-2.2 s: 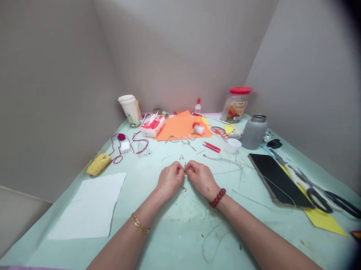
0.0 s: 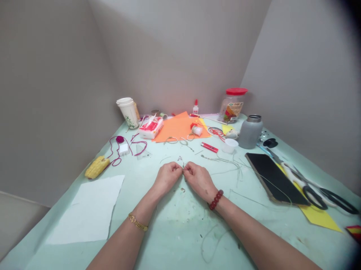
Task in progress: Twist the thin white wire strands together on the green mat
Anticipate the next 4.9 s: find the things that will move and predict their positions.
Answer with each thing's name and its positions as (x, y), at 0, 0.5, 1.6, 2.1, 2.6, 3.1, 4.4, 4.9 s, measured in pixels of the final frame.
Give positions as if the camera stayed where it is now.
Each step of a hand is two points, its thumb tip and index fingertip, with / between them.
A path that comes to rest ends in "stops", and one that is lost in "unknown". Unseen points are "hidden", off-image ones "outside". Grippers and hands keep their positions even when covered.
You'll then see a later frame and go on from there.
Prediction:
right hand: (188, 171)/(186, 175) (187, 170)/(187, 176) (187, 169)/(188, 173) (188, 168)/(187, 172) (187, 168)/(186, 172) (187, 171)/(187, 174) (258, 171)/(275, 170) (260, 171)/(273, 167)

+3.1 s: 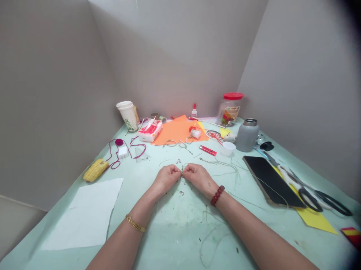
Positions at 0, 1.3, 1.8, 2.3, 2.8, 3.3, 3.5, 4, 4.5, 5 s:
right hand: (186, 174)/(185, 176) (255, 174)/(271, 172) (257, 174)/(270, 170) (185, 177)/(188, 173) (187, 176)/(186, 179) (188, 172)/(189, 174) (192, 176)/(192, 179) (197, 178)/(196, 182) (196, 178)/(196, 181) (187, 175)/(190, 178)

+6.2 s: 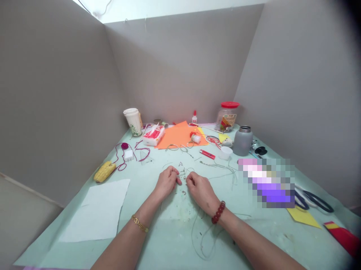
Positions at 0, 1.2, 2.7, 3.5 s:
left hand: (175, 175)/(179, 174) (182, 180)/(182, 176) (179, 175)/(181, 172) (177, 175)/(181, 172)
right hand: (190, 180)/(188, 185) (187, 178)/(184, 175) (185, 175)/(184, 178) (183, 173)/(184, 177)

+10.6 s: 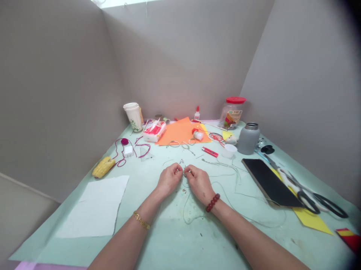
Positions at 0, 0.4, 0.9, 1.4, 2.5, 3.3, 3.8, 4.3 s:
right hand: (189, 173)/(184, 175) (189, 173)/(187, 175) (188, 174)/(187, 178) (188, 174)/(187, 178) (181, 186)/(176, 189) (189, 174)/(186, 178) (187, 175)/(185, 175) (185, 172)/(182, 176)

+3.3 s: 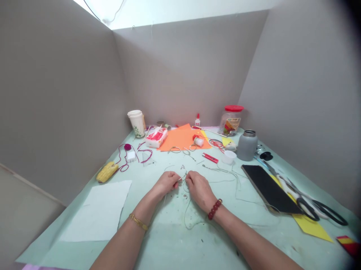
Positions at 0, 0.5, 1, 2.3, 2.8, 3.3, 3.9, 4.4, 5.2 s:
right hand: (190, 179)/(187, 184) (188, 180)/(186, 180) (186, 177)/(183, 181) (186, 178)/(189, 176) (197, 183)/(195, 182) (211, 185)/(208, 182) (189, 179)/(190, 185) (194, 177)/(192, 182) (192, 178)/(192, 181)

